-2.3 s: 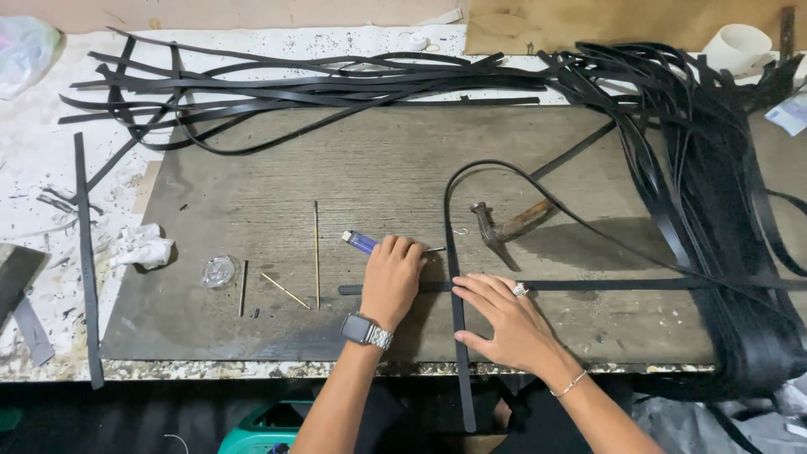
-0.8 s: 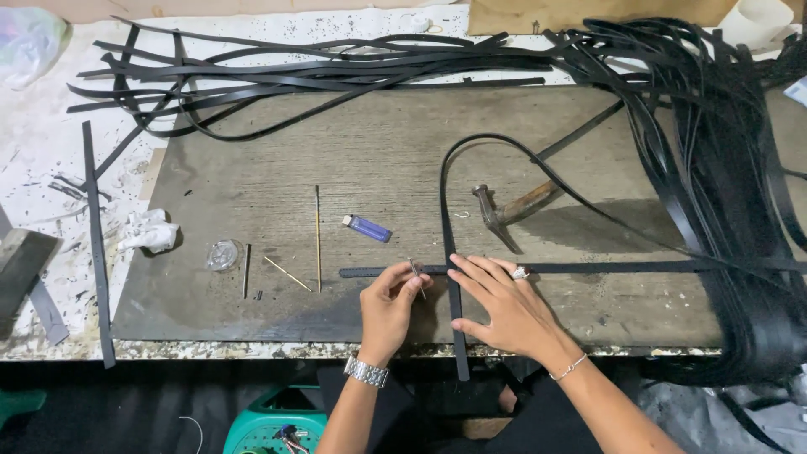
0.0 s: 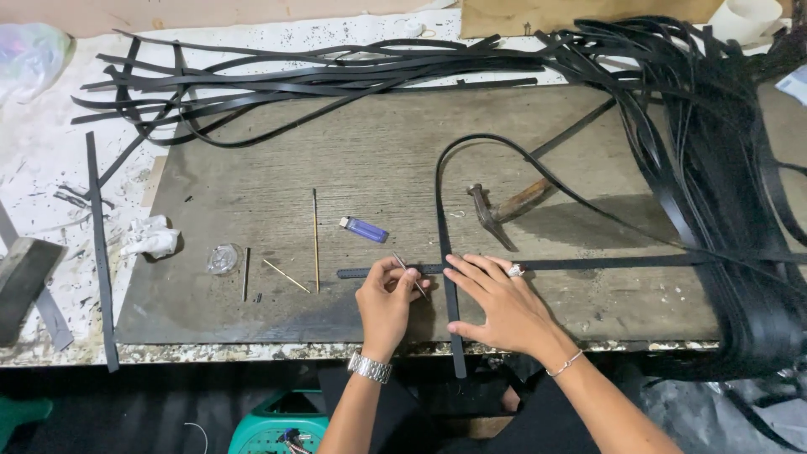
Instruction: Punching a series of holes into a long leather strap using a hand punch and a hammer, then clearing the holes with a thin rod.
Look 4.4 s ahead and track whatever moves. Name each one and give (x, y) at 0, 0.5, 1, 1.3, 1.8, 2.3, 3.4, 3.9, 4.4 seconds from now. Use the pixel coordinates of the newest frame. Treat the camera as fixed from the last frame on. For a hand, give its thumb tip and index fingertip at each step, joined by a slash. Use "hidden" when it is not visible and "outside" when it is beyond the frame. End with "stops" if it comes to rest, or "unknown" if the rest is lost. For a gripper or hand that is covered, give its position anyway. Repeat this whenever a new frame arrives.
wooden-handled hammer: (511, 207) (511, 207) (511, 207) (511, 207) (511, 207) (511, 207) (494, 281) (501, 278) (527, 231)
thin metal hand punch: (410, 275) (415, 276) (432, 269) (437, 263) (440, 263) (451, 273) (453, 281) stops
left hand: (412, 271)/(404, 266) (422, 280)/(409, 267) (440, 276)/(434, 268) (446, 270)/(443, 261) (450, 270)/(446, 262) (459, 286)/(452, 284) (462, 289)/(446, 297) (463, 290)/(450, 297) (464, 287)/(454, 289)
right hand: (447, 331)/(444, 273) (448, 331)/(444, 272) (446, 330)/(453, 280) (446, 332)/(452, 278) (446, 331)/(453, 278) (535, 228)/(510, 212) (494, 301)/(487, 275) (502, 298)/(495, 273) (474, 282)/(461, 253)

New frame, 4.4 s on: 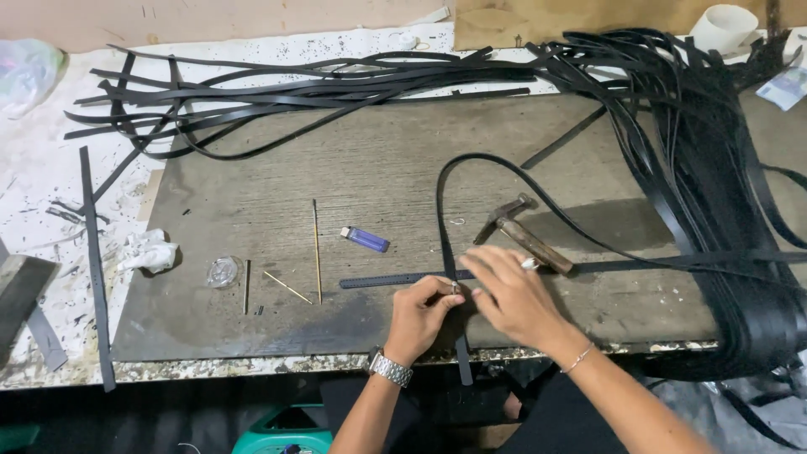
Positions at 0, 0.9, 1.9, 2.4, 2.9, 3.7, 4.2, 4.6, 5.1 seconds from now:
wooden-handled hammer: (526, 238) (526, 238) (521, 236) (490, 305) (502, 297) (527, 243) stops
thin metal hand punch: (454, 288) (440, 282) (447, 293) (446, 302) (450, 300) (424, 281) (436, 283) stops
long black leather strap: (512, 166) (523, 173) (518, 180) (518, 180) (518, 180) (522, 188) stops
left hand: (465, 294)/(455, 297) (451, 287)/(444, 292) (459, 302)/(448, 307) (456, 305)/(444, 313) (457, 304)/(439, 317) (432, 282)/(428, 293) (451, 289)/(445, 296) stops
right hand: (475, 289)/(460, 261) (448, 342)/(453, 289) (521, 253)/(532, 238) (496, 328)/(496, 312) (506, 318)/(503, 313) (447, 338)/(450, 293) (446, 344)/(452, 286) stops

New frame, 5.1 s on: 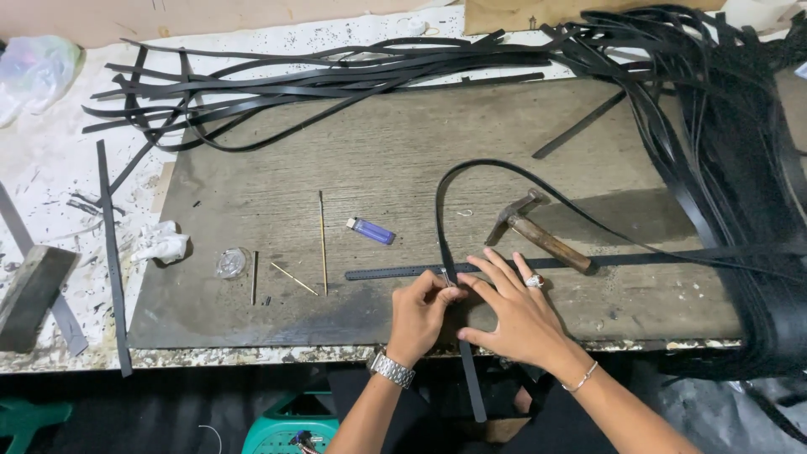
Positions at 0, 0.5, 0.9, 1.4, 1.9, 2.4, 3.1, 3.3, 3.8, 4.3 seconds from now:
wooden-handled hammer: (541, 236) (536, 233) (499, 300) (512, 286) (518, 222) (526, 228) stops
thin metal hand punch: (448, 280) (455, 288) (455, 298) (458, 291) (456, 287) (438, 277) (429, 270) (428, 274) (440, 275) (444, 277)
left hand: (461, 285)/(453, 293) (463, 299)/(451, 301) (457, 298)/(454, 305) (464, 300)/(453, 306) (464, 297)/(455, 299) (442, 275)/(440, 282) (438, 270)/(435, 280) (435, 274)/(432, 283) (456, 283)/(447, 291) (456, 285)/(448, 292)
right hand: (458, 339)/(461, 280) (535, 251)/(553, 241) (507, 321)/(511, 319) (520, 304)/(521, 308) (502, 257)/(504, 228) (456, 323)/(457, 285) (455, 327)/(457, 278) (455, 332)/(457, 284) stops

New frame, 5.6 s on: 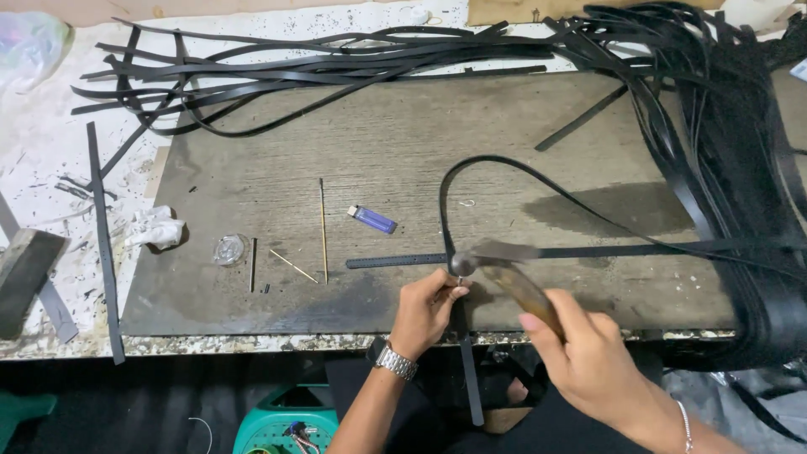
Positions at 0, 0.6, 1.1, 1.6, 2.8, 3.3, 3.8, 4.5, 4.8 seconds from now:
wooden-handled hammer: (520, 288) (536, 223) (539, 226) (539, 226) (535, 218) (506, 280) (524, 262) (531, 231) (531, 231)
thin metal hand punch: (459, 280) (458, 280) (430, 265) (443, 265) (454, 272) (455, 280) (457, 276) (425, 261) (434, 263)
long black leather strap: (555, 187) (555, 187) (564, 191) (564, 191) (567, 196) (567, 196) (567, 196) (580, 201) (575, 202)
left hand: (463, 287)/(453, 297) (464, 288)/(456, 291) (438, 266)/(433, 273) (456, 271)/(448, 278) (464, 279)/(454, 284) (463, 285)/(443, 296) (461, 284)/(454, 292) (429, 258)/(426, 268) (444, 268)/(443, 276)
right hand: (528, 324)/(531, 315) (540, 246)/(552, 221) (458, 316)/(458, 274) (459, 323)/(463, 275) (540, 232)/(557, 222) (511, 302)/(525, 311) (525, 285)/(536, 294) (454, 305)/(448, 270) (456, 318)/(454, 278)

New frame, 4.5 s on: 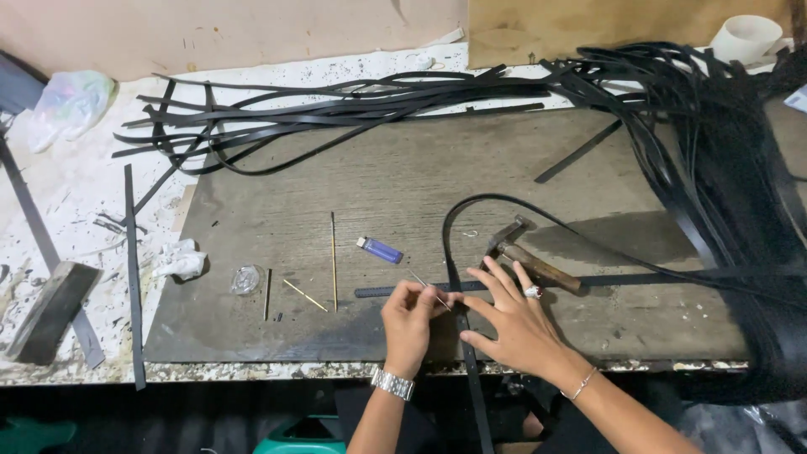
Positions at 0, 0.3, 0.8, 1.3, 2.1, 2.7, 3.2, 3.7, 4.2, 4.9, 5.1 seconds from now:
wooden-handled hammer: (533, 261) (533, 261) (533, 261) (533, 261) (533, 261) (508, 307) (513, 303) (528, 261) stops
thin metal hand punch: (431, 291) (440, 293) (446, 293) (449, 294) (458, 304) (461, 310) (461, 309) (459, 304) (433, 289) (446, 296) (448, 297)
left hand: (435, 288)/(432, 298) (450, 298)/(449, 306) (456, 300)/(453, 309) (458, 303)/(453, 311) (463, 312)/(458, 317) (464, 313)/(445, 327) (466, 313)/(452, 326) (468, 308)/(460, 314) (441, 292)/(441, 302) (458, 304)/(452, 313) (459, 305)/(453, 314)
right hand: (460, 334)/(454, 299) (463, 347)/(461, 308) (463, 347)/(460, 307) (464, 348)/(461, 307) (516, 280)/(532, 252) (512, 328)/(520, 324) (518, 323)/(535, 343) (500, 298)/(490, 269) (461, 347)/(456, 308) (463, 347)/(453, 301) (465, 348)/(453, 300)

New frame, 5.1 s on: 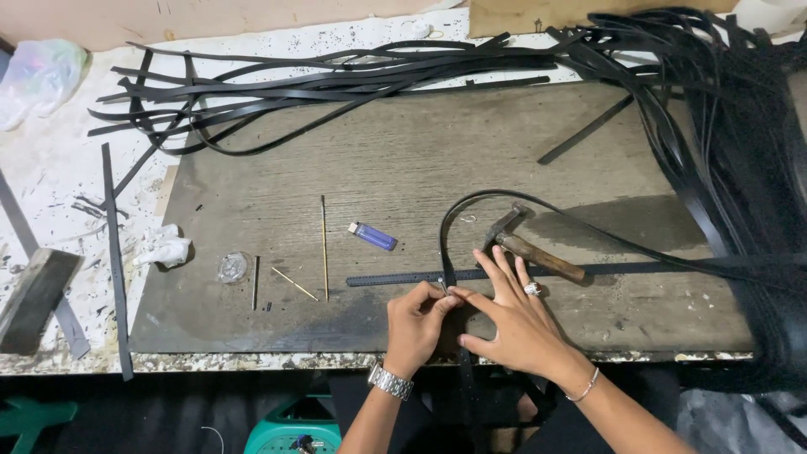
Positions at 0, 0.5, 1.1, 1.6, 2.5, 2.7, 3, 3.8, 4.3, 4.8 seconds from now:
wooden-handled hammer: (537, 255) (533, 256) (501, 311) (522, 289) (539, 254) (539, 254) (539, 254) (539, 254) (535, 247) (501, 299)
thin metal hand punch: (444, 288) (452, 297) (455, 303) (454, 297) (431, 283) (433, 283) (438, 282) (442, 285) (451, 293) (455, 296)
left hand: (455, 296)/(449, 305) (460, 305)/(449, 314) (461, 308)/(444, 319) (459, 306)/(449, 317) (438, 285)/(437, 296) (442, 287)/(441, 295) (447, 290)/(445, 298) (451, 292)/(444, 304) (461, 299)/(453, 304) (460, 302)/(448, 313)
right hand: (461, 340)/(449, 290) (527, 268)/(548, 251) (510, 332)/(510, 317) (523, 309)/(527, 308) (455, 339)/(454, 301) (456, 338)/(451, 297) (456, 339)/(456, 299) (458, 340)/(454, 293) (538, 262)/(553, 249) (507, 323)/(514, 324)

